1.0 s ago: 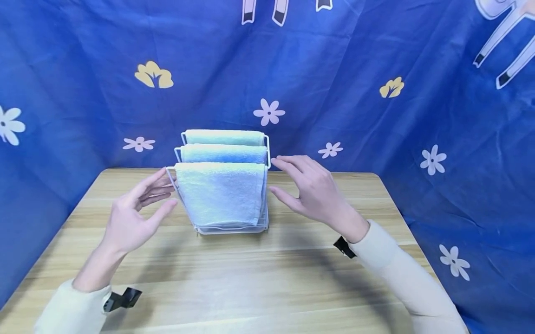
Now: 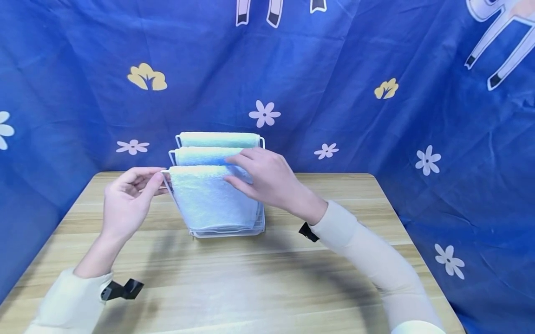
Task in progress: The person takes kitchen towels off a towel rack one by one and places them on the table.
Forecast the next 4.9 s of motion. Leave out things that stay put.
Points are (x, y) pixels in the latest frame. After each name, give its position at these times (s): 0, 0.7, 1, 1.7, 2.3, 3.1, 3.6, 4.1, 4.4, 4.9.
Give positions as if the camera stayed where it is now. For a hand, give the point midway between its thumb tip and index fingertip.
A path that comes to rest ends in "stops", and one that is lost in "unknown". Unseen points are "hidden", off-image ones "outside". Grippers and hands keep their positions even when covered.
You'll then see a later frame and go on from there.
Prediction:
light blue towel: (217, 196) (217, 196) (218, 196) (220, 194) (226, 179) (241, 163) (248, 156) (262, 138) (274, 135) (292, 136)
right hand: (209, 171) (202, 172) (202, 173) (206, 170) (216, 152) (245, 134) (259, 128) (280, 112) (295, 110) (315, 109)

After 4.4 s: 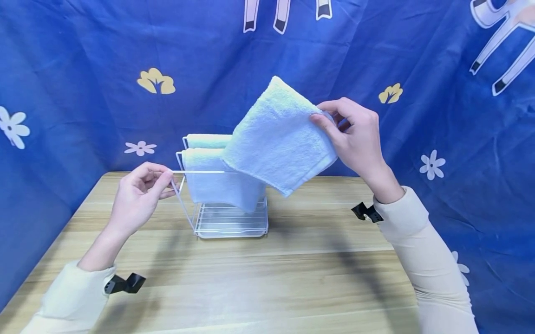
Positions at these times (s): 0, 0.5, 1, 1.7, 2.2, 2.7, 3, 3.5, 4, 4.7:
light blue towel: (280, 138) (298, 139) (314, 152) (323, 184) (318, 205) (313, 225) (311, 237) (304, 244) (300, 239) (302, 227)
right hand: (301, 114) (321, 113) (332, 128) (325, 163) (315, 184) (307, 203) (304, 215) (293, 218) (287, 209) (287, 198)

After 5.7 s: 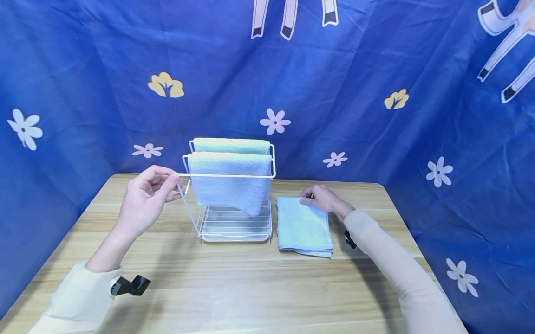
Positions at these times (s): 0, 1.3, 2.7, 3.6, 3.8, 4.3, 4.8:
light blue towel: (231, 183) (231, 183) (230, 183) (230, 181) (231, 180) (232, 170) (231, 159)
right hand: (286, 201) (269, 157) (211, 160) (212, 159) (212, 158) (212, 146) (216, 132)

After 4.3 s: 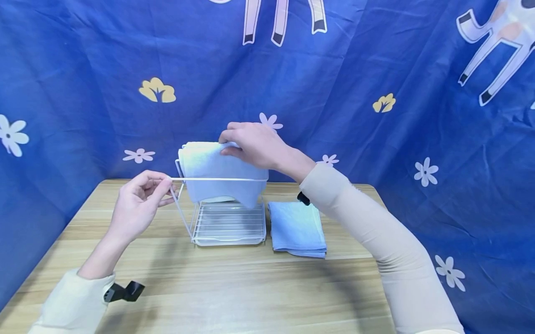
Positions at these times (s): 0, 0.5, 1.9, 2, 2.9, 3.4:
light blue towel: (226, 173) (224, 162) (250, 133) (253, 130) (296, 131) (319, 139)
right hand: (206, 150) (210, 136) (250, 105) (254, 103) (294, 98) (322, 111)

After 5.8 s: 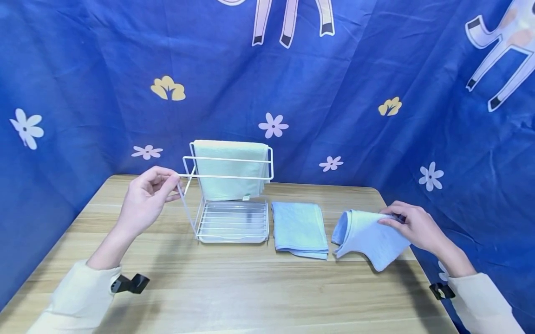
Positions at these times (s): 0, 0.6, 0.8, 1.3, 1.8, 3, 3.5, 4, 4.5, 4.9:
light blue towel: (371, 237) (378, 250) (375, 250) (369, 243) (364, 238) (357, 233) stops
right hand: (367, 220) (372, 233) (368, 233) (357, 221) (350, 213) (337, 209) (337, 206) (328, 195) (309, 179) (291, 168)

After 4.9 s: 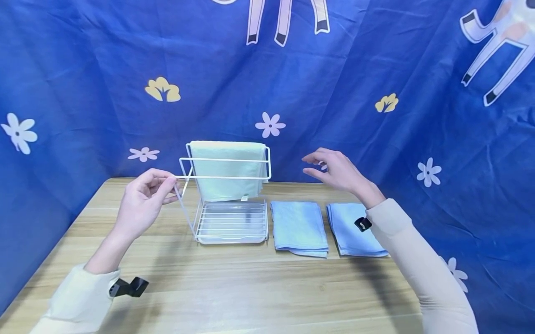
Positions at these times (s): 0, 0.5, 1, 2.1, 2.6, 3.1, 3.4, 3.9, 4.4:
pale green towel: (228, 172) (228, 172) (228, 172) (229, 171) (228, 171) (228, 168) (229, 164) (230, 154) (233, 146)
right hand: (289, 167) (261, 150) (234, 142) (210, 146) (210, 146) (211, 144) (212, 138) (216, 128) (224, 118)

